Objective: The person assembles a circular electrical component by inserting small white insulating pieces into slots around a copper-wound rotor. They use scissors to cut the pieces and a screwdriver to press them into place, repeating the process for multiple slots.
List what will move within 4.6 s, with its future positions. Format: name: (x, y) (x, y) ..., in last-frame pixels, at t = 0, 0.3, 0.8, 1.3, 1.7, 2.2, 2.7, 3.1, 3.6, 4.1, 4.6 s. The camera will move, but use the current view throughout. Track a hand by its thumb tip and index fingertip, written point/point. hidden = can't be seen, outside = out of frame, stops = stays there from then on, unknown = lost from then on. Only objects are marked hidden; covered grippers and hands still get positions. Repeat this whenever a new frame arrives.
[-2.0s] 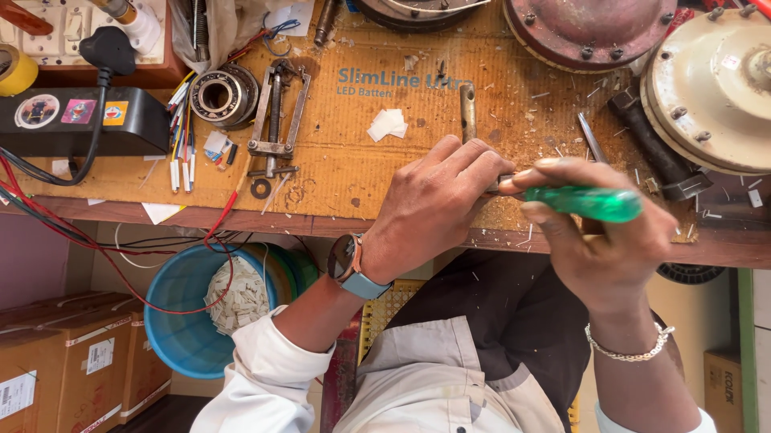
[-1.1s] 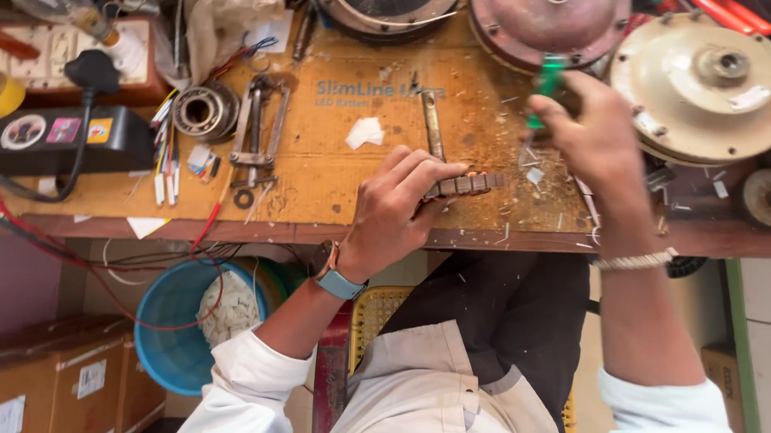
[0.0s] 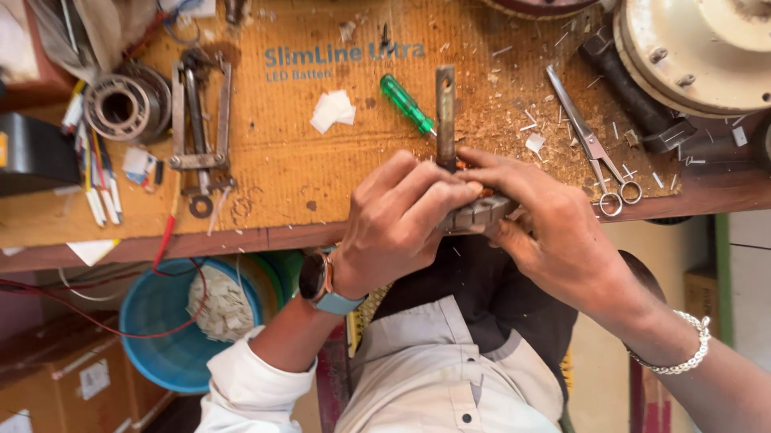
copper-wound rotor with shaft: (467, 210) (456, 200) (450, 186) (459, 152) (458, 172) (473, 157) (475, 153) (475, 147) (483, 167) (476, 158) (476, 160)
small white insulating piece: (535, 143) (535, 143) (535, 143) (535, 143) (520, 168) (498, 208) (472, 189) (471, 192) (504, 172) (491, 173) (486, 173)
left hand: (441, 207)/(465, 187) (447, 226)/(460, 172) (424, 207)/(442, 168) (450, 174)/(443, 132) (447, 185)/(445, 152) (457, 176)/(459, 140) (457, 172)/(479, 114) (459, 163)/(483, 123) (465, 178)/(492, 143) (458, 171)/(487, 135) (452, 176)/(488, 136)
right hand: (486, 225)/(466, 171) (489, 214)/(466, 160) (480, 197)/(462, 141) (587, 153)/(593, 135) (550, 138)/(561, 126) (511, 191)/(515, 192) (484, 176)/(487, 178) (493, 184)/(492, 182) (515, 167)/(525, 171) (524, 168)/(516, 160) (515, 179)/(508, 168)

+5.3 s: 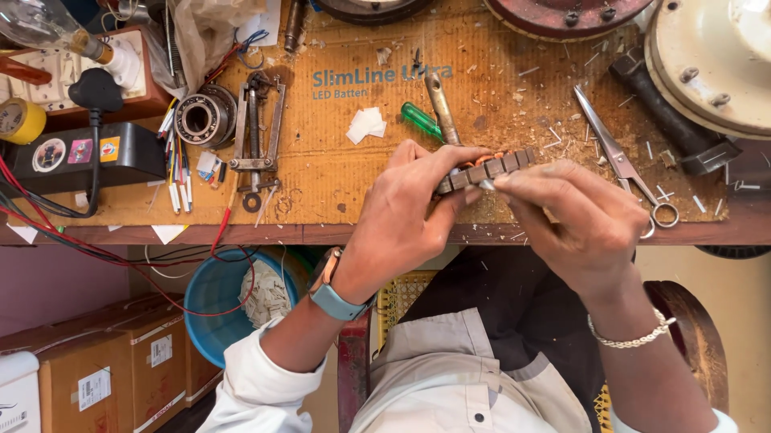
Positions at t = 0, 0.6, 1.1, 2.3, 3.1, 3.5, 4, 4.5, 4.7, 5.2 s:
copper-wound rotor with shaft: (482, 172) (486, 170) (485, 171) (490, 173) (487, 178) (480, 193) (484, 223) (484, 213) stops
left hand: (468, 195)/(482, 149) (467, 199)/(479, 149) (471, 199)/(476, 151) (465, 200)/(487, 151) (468, 208)/(490, 157) (463, 219)/(496, 167) (478, 255)/(505, 195) (478, 239)/(470, 192) (491, 246)/(472, 189) (498, 239)/(471, 194)
right hand: (505, 184)/(507, 177) (514, 207)/(503, 185) (511, 200)/(501, 183) (516, 212)/(498, 186) (517, 214)/(504, 188) (503, 225)/(492, 205) (487, 239)/(505, 183) (490, 225)/(508, 186) (489, 223)/(507, 183) (491, 219)/(513, 187)

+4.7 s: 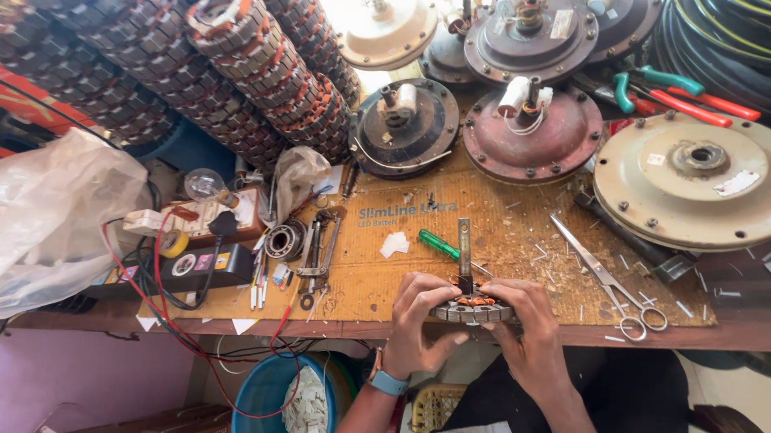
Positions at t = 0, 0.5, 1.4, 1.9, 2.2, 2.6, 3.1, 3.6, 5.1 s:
copper-wound rotor with shaft: (470, 308) (470, 311) (470, 313) (461, 329) (451, 317) (447, 320) (452, 315) stops
left hand: (474, 334)/(456, 289) (479, 329)/(454, 292) (472, 336)/(454, 300) (462, 342)/(446, 309) (460, 335)/(441, 299) (456, 338)/(434, 296) (459, 333)/(441, 301) (460, 334)/(441, 304) (462, 335)/(448, 308)
right hand: (481, 319)/(489, 287) (481, 315)/(493, 290) (478, 326)/(493, 297) (478, 341)/(488, 307) (456, 334)/(468, 303) (454, 336)/(465, 305) (456, 328)/(467, 299) (456, 330)/(468, 303) (463, 330)/(471, 304)

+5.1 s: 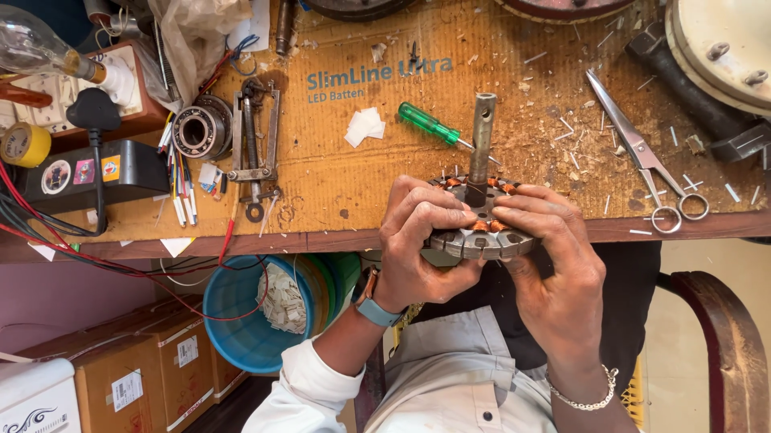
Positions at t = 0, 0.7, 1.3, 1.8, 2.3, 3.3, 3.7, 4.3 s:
copper-wound rotor with shaft: (478, 224) (475, 199) (488, 189) (495, 182) (498, 207) (474, 171) (473, 165) (474, 180)
left hand: (484, 247)/(467, 218) (475, 222)/(458, 181) (475, 205)/(471, 177) (484, 199)/(472, 161) (490, 215)/(490, 181) (478, 178)/(470, 150) (478, 178)/(475, 140) (475, 180)/(447, 155)
right hand: (487, 242)/(501, 209) (490, 203)/(505, 161) (495, 190)/(520, 149) (497, 184)/(528, 141) (502, 210)/(531, 165) (520, 179)/(500, 167) (523, 181)/(504, 168) (586, 169)/(570, 143)

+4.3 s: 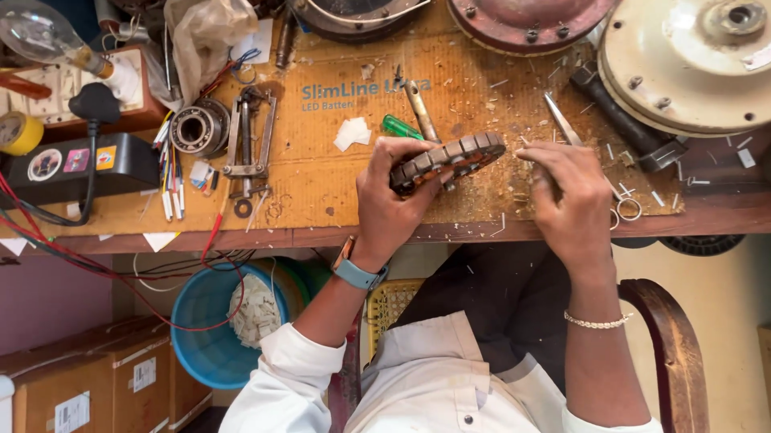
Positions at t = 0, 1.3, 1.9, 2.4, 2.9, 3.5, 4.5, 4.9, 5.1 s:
copper-wound rotor with shaft: (447, 165) (470, 190) (483, 184) (444, 130) (437, 139) (437, 139) (491, 168) (498, 175) (493, 178)
green-handled screwdriver: (407, 131) (407, 131) (407, 131) (407, 131) (380, 127) (487, 252) (603, 227) (558, 245) (564, 240)
left hand: (449, 174)/(426, 149) (468, 213)/(461, 184) (478, 205)/(470, 172) (421, 132)/(407, 85) (376, 135)/(385, 110) (473, 269)/(495, 245) (469, 183)/(485, 130) (476, 203)/(489, 153) (476, 185)/(477, 159)
right hand: (540, 171)/(526, 149) (554, 176)/(536, 167) (551, 180)/(539, 165) (554, 177)/(536, 168) (548, 178)/(533, 165) (503, 252)/(507, 218) (545, 213)/(552, 201) (511, 214)/(531, 207) (516, 214)/(534, 206)

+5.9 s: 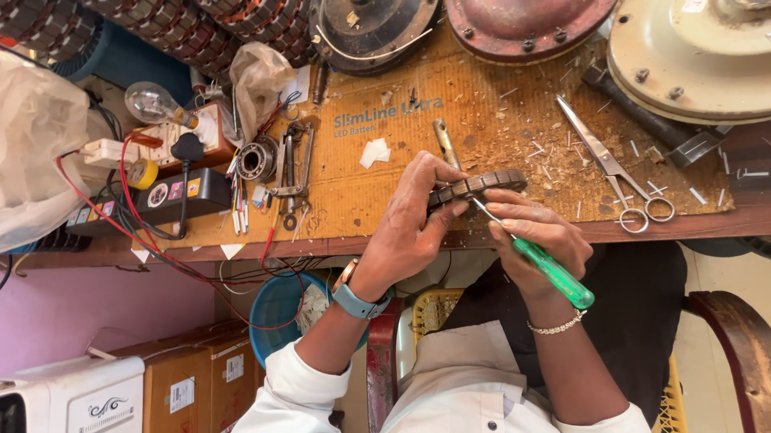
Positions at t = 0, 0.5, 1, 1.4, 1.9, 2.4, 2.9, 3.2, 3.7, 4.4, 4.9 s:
copper-wound rotor with shaft: (475, 190) (473, 181) (471, 185) (469, 183) (470, 184) (466, 183) (442, 229) (449, 233) (446, 234) (441, 177) (469, 189)
green-handled screwdriver: (540, 260) (528, 257) (542, 259) (528, 261) (536, 262) (504, 265) (589, 132) (541, 123) stops
small white insulating piece: hidden hidden hidden hidden hidden hidden (444, 231) (464, 249) (452, 251) (589, 140) (648, 177)
left hand: (461, 203)/(455, 178) (463, 197)/(456, 174) (465, 199)/(457, 174) (462, 198)/(454, 173) (465, 201)/(455, 175) (456, 201)/(449, 175) (442, 260)/(419, 183) (451, 274)/(408, 197) (455, 275)/(420, 202) (448, 206)/(424, 152) (458, 209)/(463, 176)
right hand: (490, 221)/(512, 217) (482, 212)/(504, 213) (493, 219)/(519, 215) (484, 217)/(507, 217) (493, 222)/(515, 222) (472, 217)/(492, 222) (551, 167)/(563, 161) (516, 166)/(512, 154) (468, 256)/(469, 240) (604, 138)/(600, 126) (650, 190)/(649, 173)

